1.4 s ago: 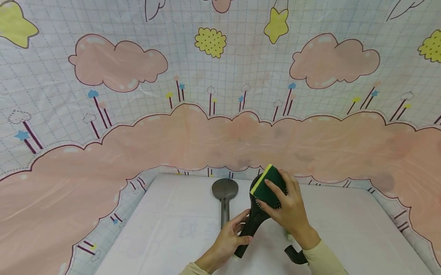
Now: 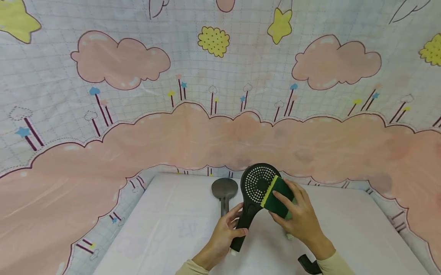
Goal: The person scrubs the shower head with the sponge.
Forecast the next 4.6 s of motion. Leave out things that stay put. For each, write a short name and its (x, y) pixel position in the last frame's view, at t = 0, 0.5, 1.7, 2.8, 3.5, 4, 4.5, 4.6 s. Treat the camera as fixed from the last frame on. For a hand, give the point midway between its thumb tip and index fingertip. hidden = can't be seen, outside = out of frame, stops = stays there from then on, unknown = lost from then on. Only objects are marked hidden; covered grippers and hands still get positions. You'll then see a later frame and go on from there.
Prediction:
black shower head: (253, 200) (253, 199) (252, 195) (253, 187) stops
green and yellow sponge: (278, 196) (285, 192) (271, 197) (260, 212) (254, 222) (259, 211) (256, 221) (255, 222)
left hand: (241, 216) (242, 213) (243, 208) (241, 199) (239, 197) (240, 199) stops
right hand: (267, 203) (275, 197) (261, 203) (249, 219) (244, 230) (249, 219) (246, 228) (246, 230)

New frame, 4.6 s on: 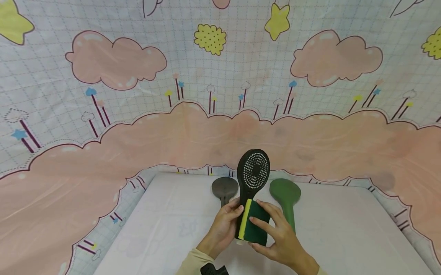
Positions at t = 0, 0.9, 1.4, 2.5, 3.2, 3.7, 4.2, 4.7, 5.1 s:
green and yellow sponge: (254, 222) (258, 212) (255, 217) (257, 216) (254, 225) (261, 216) (271, 203) (261, 215) (256, 223)
right hand: (245, 230) (247, 220) (244, 225) (246, 225) (243, 234) (249, 225) (259, 211) (250, 223) (245, 232)

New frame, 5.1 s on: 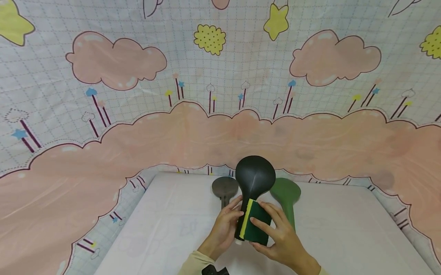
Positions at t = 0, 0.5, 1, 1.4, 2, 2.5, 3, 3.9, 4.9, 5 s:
black shower head: (251, 192) (249, 191) (247, 195) (248, 195) (249, 192) (253, 192) (254, 194) (255, 197) stops
green and yellow sponge: (256, 222) (255, 221) (268, 207) (276, 201) (292, 202) (307, 208) (312, 215) (311, 218) (306, 217) (305, 216)
left hand: (240, 202) (239, 203) (241, 205) (241, 203) (245, 197) (250, 196) (251, 197) (251, 203) (250, 205) (249, 206)
right hand: (245, 230) (245, 229) (257, 214) (266, 208) (281, 208) (295, 213) (300, 219) (300, 223) (295, 222) (295, 221)

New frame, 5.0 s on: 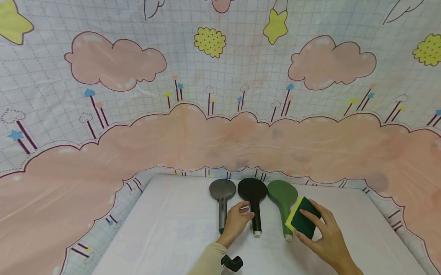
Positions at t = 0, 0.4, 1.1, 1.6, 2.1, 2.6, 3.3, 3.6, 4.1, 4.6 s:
silver-gray shower head: (223, 200) (223, 200) (223, 200) (223, 200) (222, 201) (221, 200) (222, 200) (222, 200) (226, 192) (227, 189)
green and yellow sponge: (303, 218) (295, 211) (283, 207) (277, 208) (279, 210) (278, 210) (276, 210) (277, 210) (276, 207) (274, 204)
left hand: (247, 208) (235, 208) (215, 200) (217, 206) (217, 208) (216, 206) (217, 207) (217, 206) (221, 203) (222, 202)
right hand: (293, 223) (286, 217) (273, 213) (267, 214) (268, 215) (269, 213) (267, 213) (268, 213) (268, 211) (265, 209)

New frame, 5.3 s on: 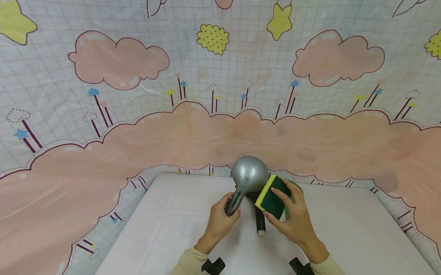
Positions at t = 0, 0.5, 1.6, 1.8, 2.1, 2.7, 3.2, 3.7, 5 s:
silver-gray shower head: (243, 189) (247, 191) (251, 195) (252, 194) (252, 195) (251, 198) (250, 196) (250, 200) (250, 202)
green and yellow sponge: (273, 196) (266, 195) (279, 194) (271, 199) (272, 201) (283, 195) (270, 203) (279, 199) (279, 196)
left hand: (234, 201) (238, 204) (241, 211) (242, 211) (241, 212) (237, 215) (239, 212) (238, 216) (240, 219)
right hand: (262, 201) (257, 200) (268, 199) (261, 205) (261, 207) (272, 200) (260, 208) (268, 204) (269, 202)

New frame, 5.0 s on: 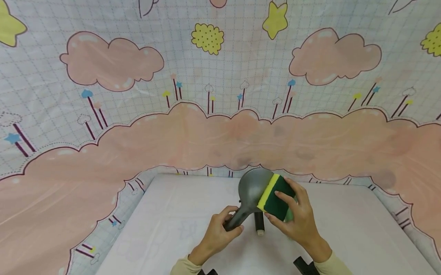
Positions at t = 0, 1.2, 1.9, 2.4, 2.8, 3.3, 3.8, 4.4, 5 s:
silver-gray shower head: (248, 202) (249, 204) (251, 209) (252, 208) (250, 208) (254, 210) (255, 211) (250, 210) (255, 210)
green and yellow sponge: (276, 196) (274, 196) (281, 189) (280, 188) (271, 197) (278, 191) (281, 189) (267, 200) (276, 190)
right hand: (267, 203) (265, 201) (271, 192) (270, 192) (262, 202) (269, 195) (273, 194) (257, 206) (268, 196)

